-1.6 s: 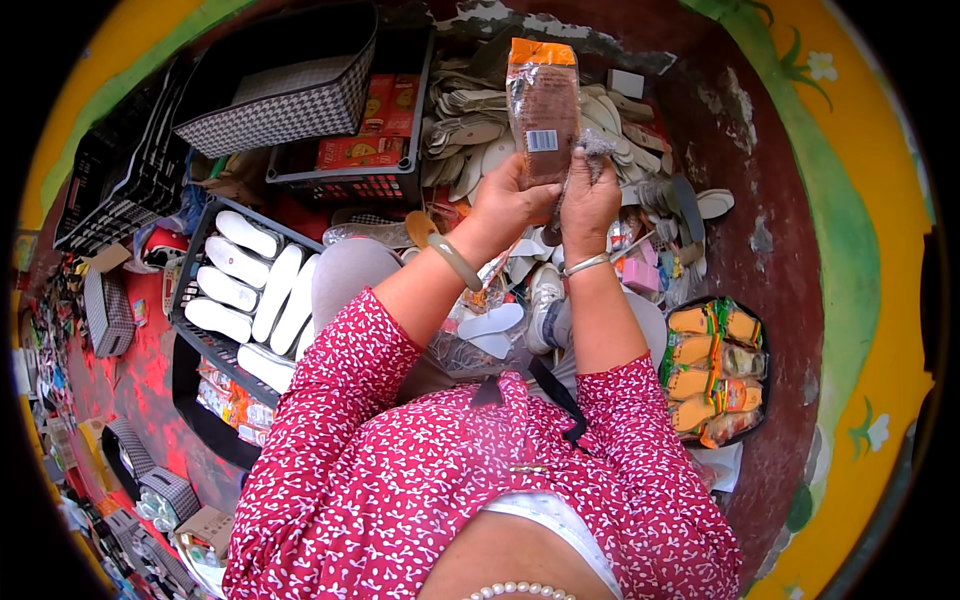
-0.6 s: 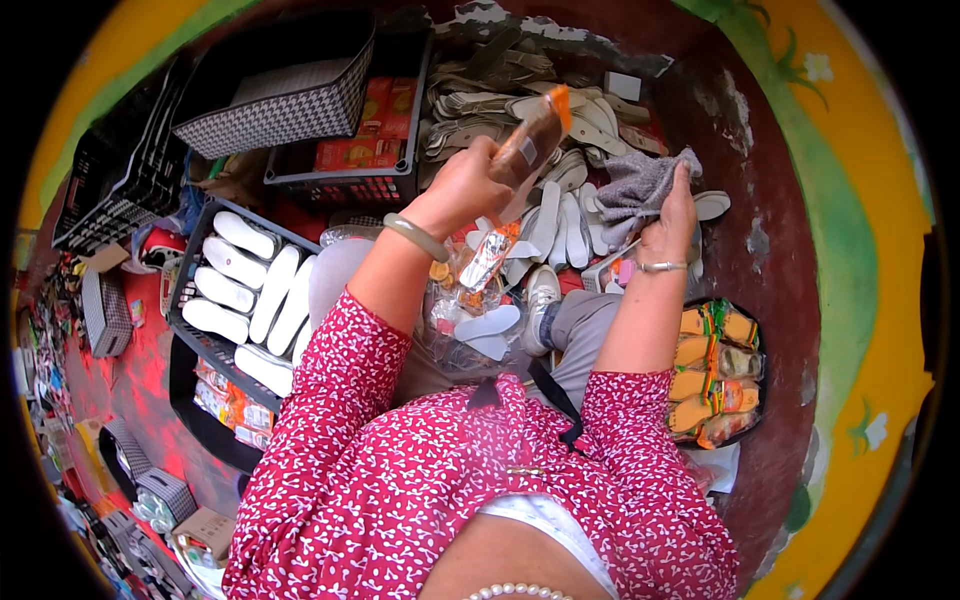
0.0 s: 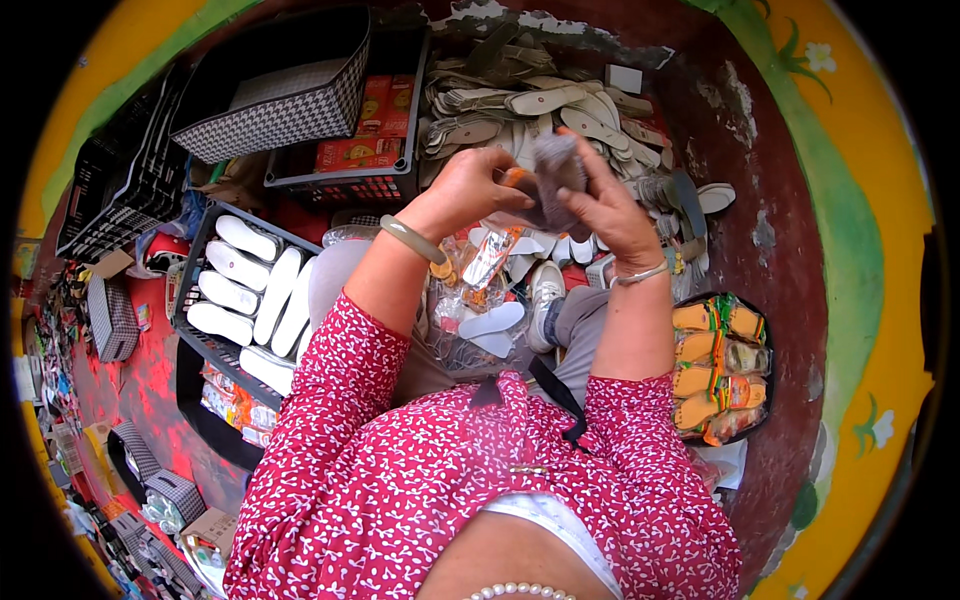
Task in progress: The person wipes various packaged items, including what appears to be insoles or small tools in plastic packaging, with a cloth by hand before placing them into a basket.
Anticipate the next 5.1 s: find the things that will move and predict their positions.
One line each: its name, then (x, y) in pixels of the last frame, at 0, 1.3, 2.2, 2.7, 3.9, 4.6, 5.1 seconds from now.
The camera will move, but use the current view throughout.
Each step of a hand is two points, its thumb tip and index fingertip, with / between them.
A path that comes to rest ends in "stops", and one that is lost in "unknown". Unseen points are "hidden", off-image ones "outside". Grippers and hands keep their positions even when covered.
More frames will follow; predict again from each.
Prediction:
brown insoles in clear and orange packet: (523, 195) (521, 209) (536, 216) (508, 159) (438, 122) (609, 234) (737, 406)
grey cloth: (558, 180) (586, 180) (627, 166) (540, 184) (508, 211) (542, 212) (565, 213)
left hand: (518, 203)/(509, 173) (527, 165)/(531, 152) (557, 200)/(562, 197) (509, 145)/(518, 142) (385, 100)/(395, 87) (525, 164)/(538, 158) (557, 194)/(562, 200)
right hand: (566, 189)/(566, 134) (605, 150)/(593, 126) (622, 149)/(629, 140) (558, 162)/(553, 144) (504, 197)/(500, 188) (560, 190)/(552, 192) (748, 404)/(751, 396)

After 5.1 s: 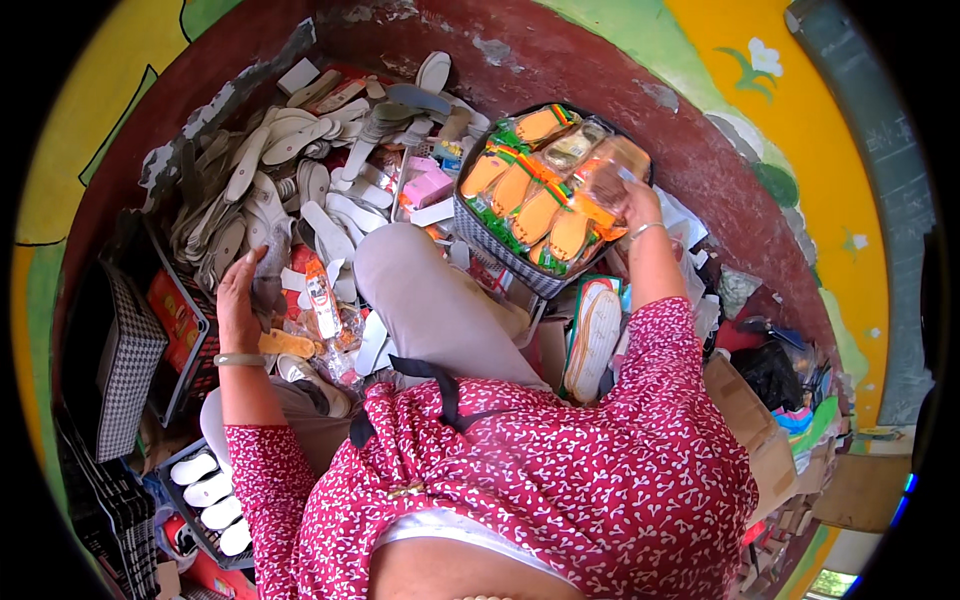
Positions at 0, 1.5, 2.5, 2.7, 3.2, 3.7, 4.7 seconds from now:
brown insoles in clear and orange packet: (606, 186) (609, 183) (607, 186) (593, 182) (558, 195) stops
grey cloth: (270, 255) (284, 290) (279, 307) (256, 298) (246, 252) (278, 174) (287, 196)
left hand: (247, 256)/(262, 249) (268, 279)/(279, 281) (262, 289)/(272, 287) (244, 286)/(250, 275) (221, 260)/(232, 231) (283, 264)/(284, 262) (316, 315)/(318, 319)
right hand: (616, 173)/(611, 165) (605, 179)/(617, 172) (625, 159)/(631, 158) (599, 131)/(605, 124) (254, 266)/(231, 230) (287, 138)/(282, 147) (285, 142)/(273, 159)

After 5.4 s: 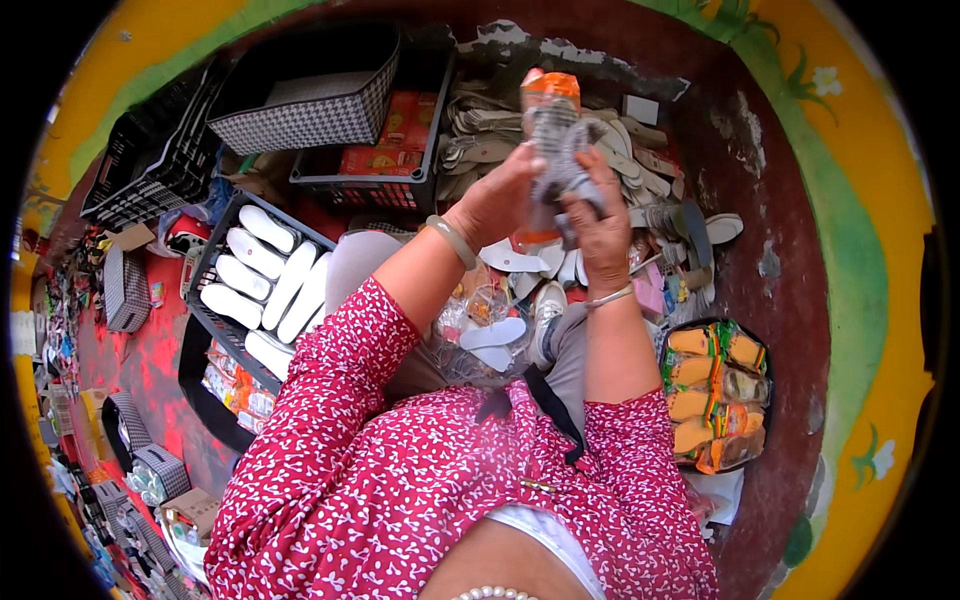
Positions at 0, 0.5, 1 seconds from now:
grey cloth: (570, 180) (550, 192) (554, 213)
white insoles in clear and orange packet: (547, 147) (566, 174) (547, 202)
left hand: (527, 153)/(561, 148) (509, 147)/(554, 148) (532, 180)/(565, 174)
right hand: (563, 196)/(578, 159) (508, 244)/(518, 202) (546, 217)/(558, 178)

